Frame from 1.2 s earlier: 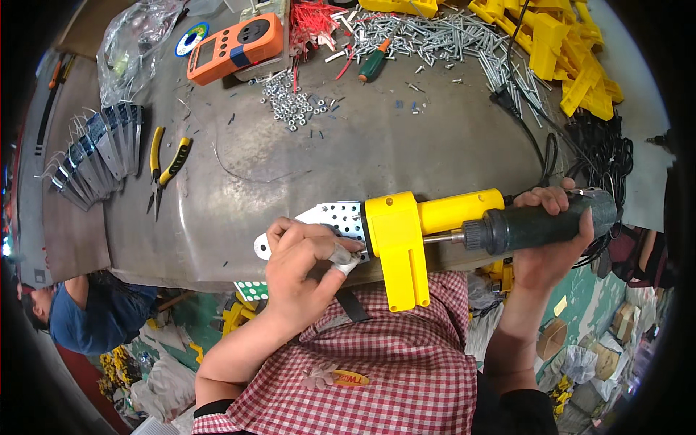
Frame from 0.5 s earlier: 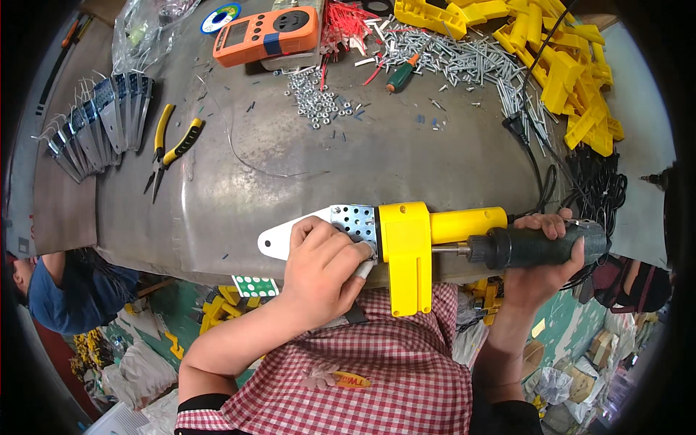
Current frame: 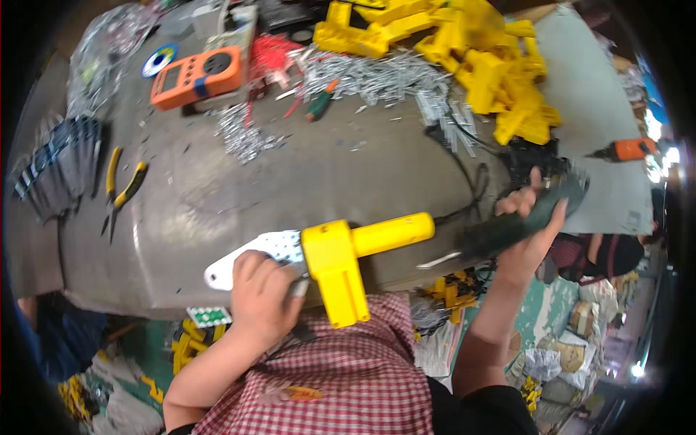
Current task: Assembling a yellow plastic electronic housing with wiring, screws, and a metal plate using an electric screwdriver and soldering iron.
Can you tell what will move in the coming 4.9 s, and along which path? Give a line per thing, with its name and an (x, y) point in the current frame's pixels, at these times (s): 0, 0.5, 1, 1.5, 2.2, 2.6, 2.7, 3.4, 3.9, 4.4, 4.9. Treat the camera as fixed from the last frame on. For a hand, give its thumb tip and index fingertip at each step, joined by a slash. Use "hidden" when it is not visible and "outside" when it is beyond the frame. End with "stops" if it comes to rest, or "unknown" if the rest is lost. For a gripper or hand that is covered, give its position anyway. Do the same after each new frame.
yellow welding tool with metal plate and black cord: (329, 252) (306, 250) (157, 219) (136, 232) (136, 232) (147, 215) (146, 216) (171, 355) (182, 383) hidden hidden
dark green electric screwdriver: (515, 225) (549, 184) stops
perforated metal heating plate with white wires: (87, 150) (87, 150) (87, 150) (87, 150) (87, 150) (87, 150) (87, 150) (87, 150) (87, 150) (82, 149) (236, 253)
black plastic ring: hidden hidden hidden hidden hidden hidden hidden hidden hidden (346, 217) (361, 217)
left hand: (298, 286)/(296, 273) (240, 277)/(235, 250) (143, 280)/(135, 262) (228, 322)/(217, 309) (217, 321)/(210, 311) (161, 274)/(142, 264) (156, 257)/(140, 250) (96, 349)/(92, 341) (208, 383)/(197, 380) (84, 181)/(72, 183) (224, 289)/(220, 254)
right hand: (568, 200)/(542, 177) (439, 132)/(441, 108) (233, 46)/(239, 38) (187, 154)/(174, 142) (219, 309)/(211, 303) (168, 167)/(170, 163) (177, 118)/(178, 112) (329, 42)/(326, 39) (355, 38)/(354, 25) (365, 242)/(358, 227) (369, 246)/(375, 224)

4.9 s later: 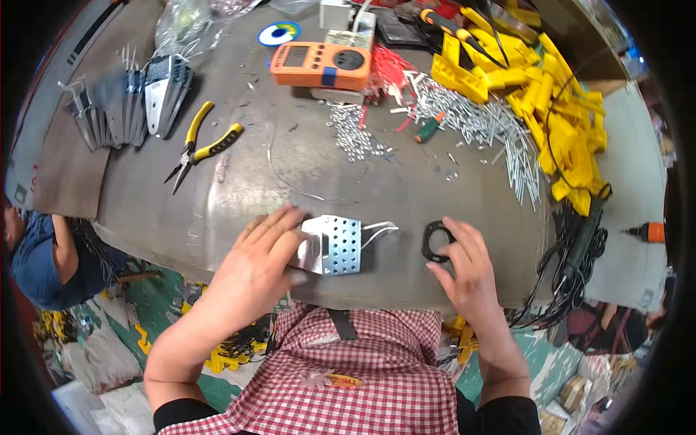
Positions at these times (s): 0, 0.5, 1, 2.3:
perforated metal heating plate with white wires: (324, 245) (323, 246) (346, 243) (370, 253)
black plastic ring: (437, 241) (427, 262) (406, 250) (408, 257)
yellow plastic housing half: (461, 76) (461, 76) (461, 76) (296, 150)
left hand: (298, 275)/(310, 242) (373, 257)/(385, 243) (366, 270)/(374, 214) (301, 168)/(289, 138)
right hand: (433, 268)/(446, 250) (415, 282)/(437, 245) (391, 273)/(428, 207) (467, 120)/(469, 113)

